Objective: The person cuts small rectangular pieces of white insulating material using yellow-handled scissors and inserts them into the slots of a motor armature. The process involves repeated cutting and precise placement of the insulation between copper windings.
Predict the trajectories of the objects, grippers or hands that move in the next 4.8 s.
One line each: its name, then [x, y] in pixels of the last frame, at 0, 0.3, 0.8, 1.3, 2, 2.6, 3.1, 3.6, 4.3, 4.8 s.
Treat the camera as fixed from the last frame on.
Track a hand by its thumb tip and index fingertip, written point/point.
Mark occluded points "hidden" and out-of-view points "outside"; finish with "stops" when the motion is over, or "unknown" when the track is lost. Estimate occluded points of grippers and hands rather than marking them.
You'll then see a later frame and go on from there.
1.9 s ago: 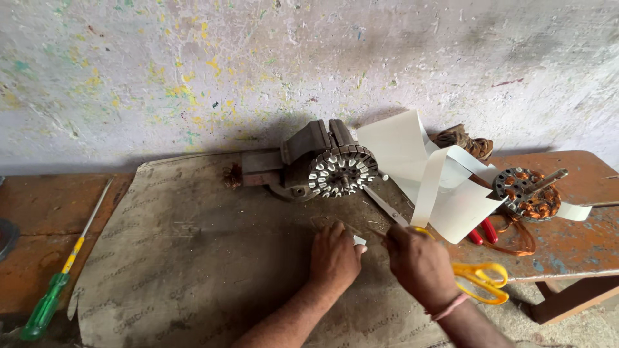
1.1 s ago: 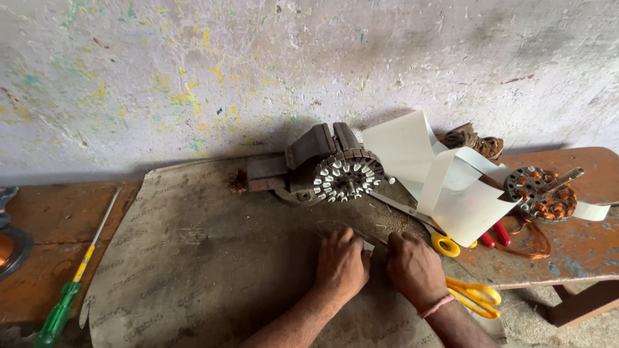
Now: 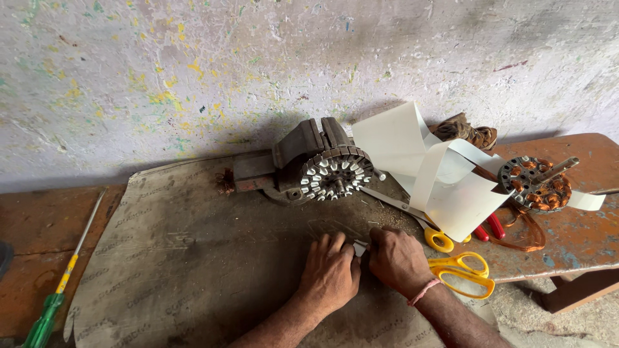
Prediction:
left hand: [356, 263]/[346, 260] [362, 270]/[347, 248] [343, 250]/[341, 224] [332, 250]/[350, 221] [333, 255]/[348, 235] [332, 255]/[353, 220] [337, 246]/[352, 215] [355, 244]/[346, 242] [348, 245]/[346, 225] [349, 244]/[345, 216]
right hand: [371, 245]/[377, 247] [372, 238]/[377, 239] [371, 257]/[360, 239] [372, 259]/[358, 237] [374, 269]/[363, 251] [375, 270]/[361, 249] [375, 270]/[361, 254] [387, 251]/[384, 244] [357, 242]/[348, 234] [364, 242]/[360, 235]

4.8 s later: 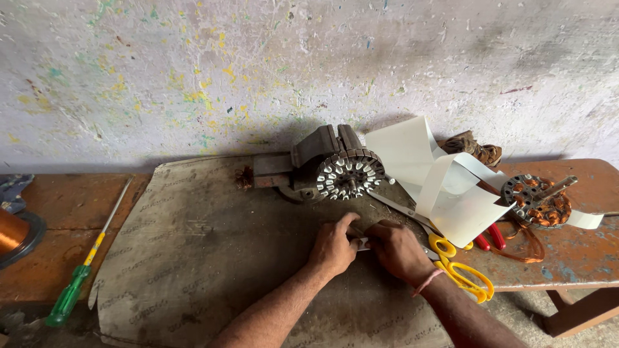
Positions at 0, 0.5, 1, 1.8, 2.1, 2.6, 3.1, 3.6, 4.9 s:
yellow-handled scissors: [435, 263] [454, 268] [456, 267] [465, 266] [468, 267] [459, 266] [458, 266] [395, 230] [432, 257]
left hand: [357, 244]/[355, 217] [358, 244]/[355, 214] [356, 244]/[355, 227] [356, 246]/[358, 231] [356, 246]/[359, 230] [354, 245]/[358, 236] [350, 246]/[354, 242] [362, 251]/[354, 226] [362, 253]/[354, 213]
right hand: [371, 241]/[368, 235] [366, 245]/[363, 241] [369, 246]/[364, 242] [371, 246]/[366, 244] [374, 250]/[366, 246] [382, 256]/[366, 247] [396, 242]/[391, 234] [407, 240]/[400, 225] [373, 240]/[378, 237]

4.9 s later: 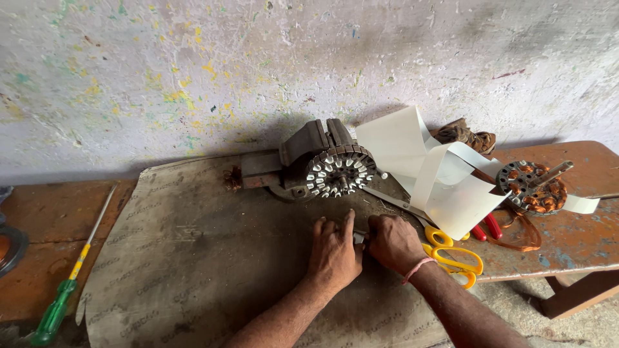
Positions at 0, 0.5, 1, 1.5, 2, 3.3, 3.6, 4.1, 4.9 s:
yellow-handled scissors: [428, 251] [418, 261] [410, 248] [393, 232] [401, 256] [400, 284] stops
yellow-handled scissors: [416, 212] [416, 212] [416, 212] [416, 212] [416, 212] [412, 212] [413, 214] [415, 219] [469, 235]
small white insulation piece: [360, 238] [357, 231] [357, 232] [358, 229] [356, 231] [349, 226] [350, 225] [354, 223] [357, 219]
left hand: [358, 250]/[348, 210] [357, 254]/[332, 211] [338, 239]/[349, 198] [337, 244]/[355, 200] [335, 246]/[354, 201] [341, 230]/[338, 228] [355, 231]/[343, 219] [355, 229]/[347, 225] [357, 222]/[356, 222]
right hand: [368, 237]/[373, 233] [367, 244]/[368, 233] [373, 249]/[361, 231] [373, 254]/[361, 230] [373, 258]/[364, 243] [428, 232]/[431, 233] [434, 227]/[432, 226] [428, 229]/[426, 223] [486, 256]/[484, 239]

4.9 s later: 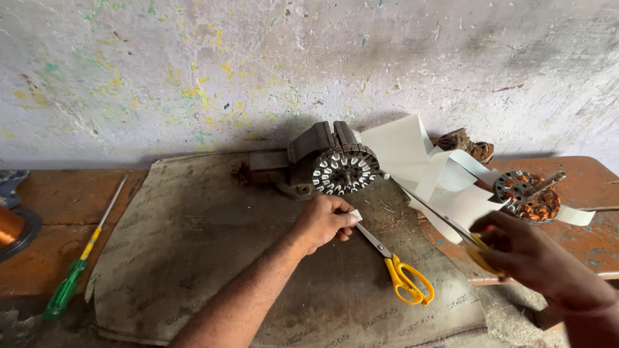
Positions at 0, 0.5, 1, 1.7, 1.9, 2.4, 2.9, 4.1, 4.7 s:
yellow-handled scissors: [458, 231] [411, 232] [395, 225] [393, 227] [395, 228] [425, 246] [424, 242] [421, 237] [421, 237]
small white insulation piece: [355, 216] [366, 178] [371, 157] [372, 161] [374, 162] [357, 169] [349, 191] [348, 219] [340, 206]
left hand: [355, 219]/[354, 219] [362, 179]/[360, 184] [369, 158]/[369, 162] [370, 161]/[369, 166] [371, 162]/[370, 167] [357, 171]/[348, 168] [348, 193]/[343, 180] [343, 221]/[340, 220] [333, 207]/[328, 208]
right hand: [476, 255]/[475, 239] [432, 275]/[415, 238] [408, 261]/[400, 220] [400, 266]/[394, 224] [402, 268]/[396, 228] [429, 270]/[427, 254] [431, 259]/[434, 260] [359, 226]/[358, 224] [342, 221]/[337, 202]

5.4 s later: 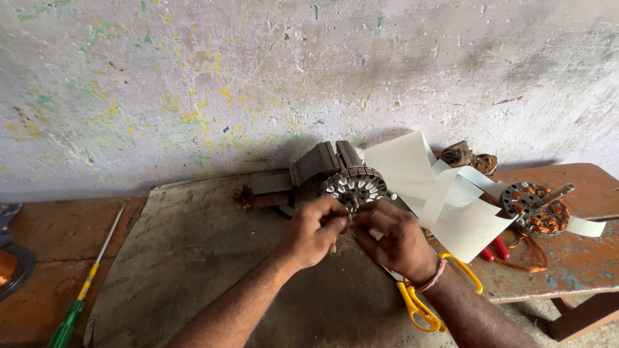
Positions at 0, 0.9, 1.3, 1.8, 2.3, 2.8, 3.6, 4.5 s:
left hand: [342, 221]/[343, 220] [315, 223]/[316, 219] [316, 225]/[316, 222] [316, 227]/[317, 225] [316, 227]/[316, 224] [316, 228]/[316, 226] [316, 229]/[316, 227] [309, 203]/[307, 193]
right hand: [356, 231]/[356, 219] [359, 178]/[358, 180] [360, 176]/[358, 179] [364, 178]/[362, 180] [363, 181]/[361, 183] [365, 179]/[365, 179] [359, 185]/[360, 186] [357, 188]/[368, 172]

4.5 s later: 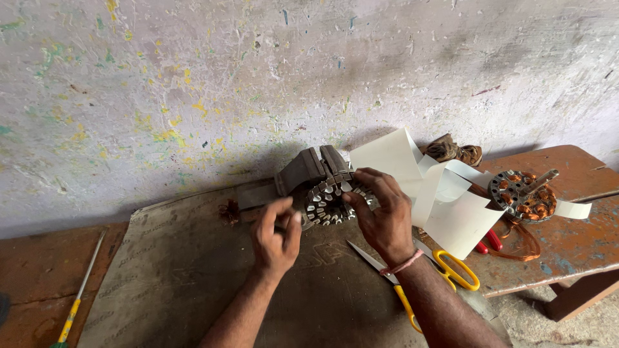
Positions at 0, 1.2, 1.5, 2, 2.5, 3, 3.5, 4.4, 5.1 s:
left hand: [297, 213]/[293, 203] [335, 186]/[345, 176] [331, 178]/[342, 178] [336, 178]/[342, 176] [341, 178]/[345, 177] [340, 174]/[344, 171] [336, 179]/[337, 180] stops
right hand: [344, 194]/[354, 177] [345, 190]/[360, 183] [346, 190]/[360, 185] [347, 191]/[359, 185] [348, 192]/[360, 184] [347, 190]/[360, 184] [347, 190]/[359, 184] [350, 189]/[362, 184] [357, 213]/[353, 195]

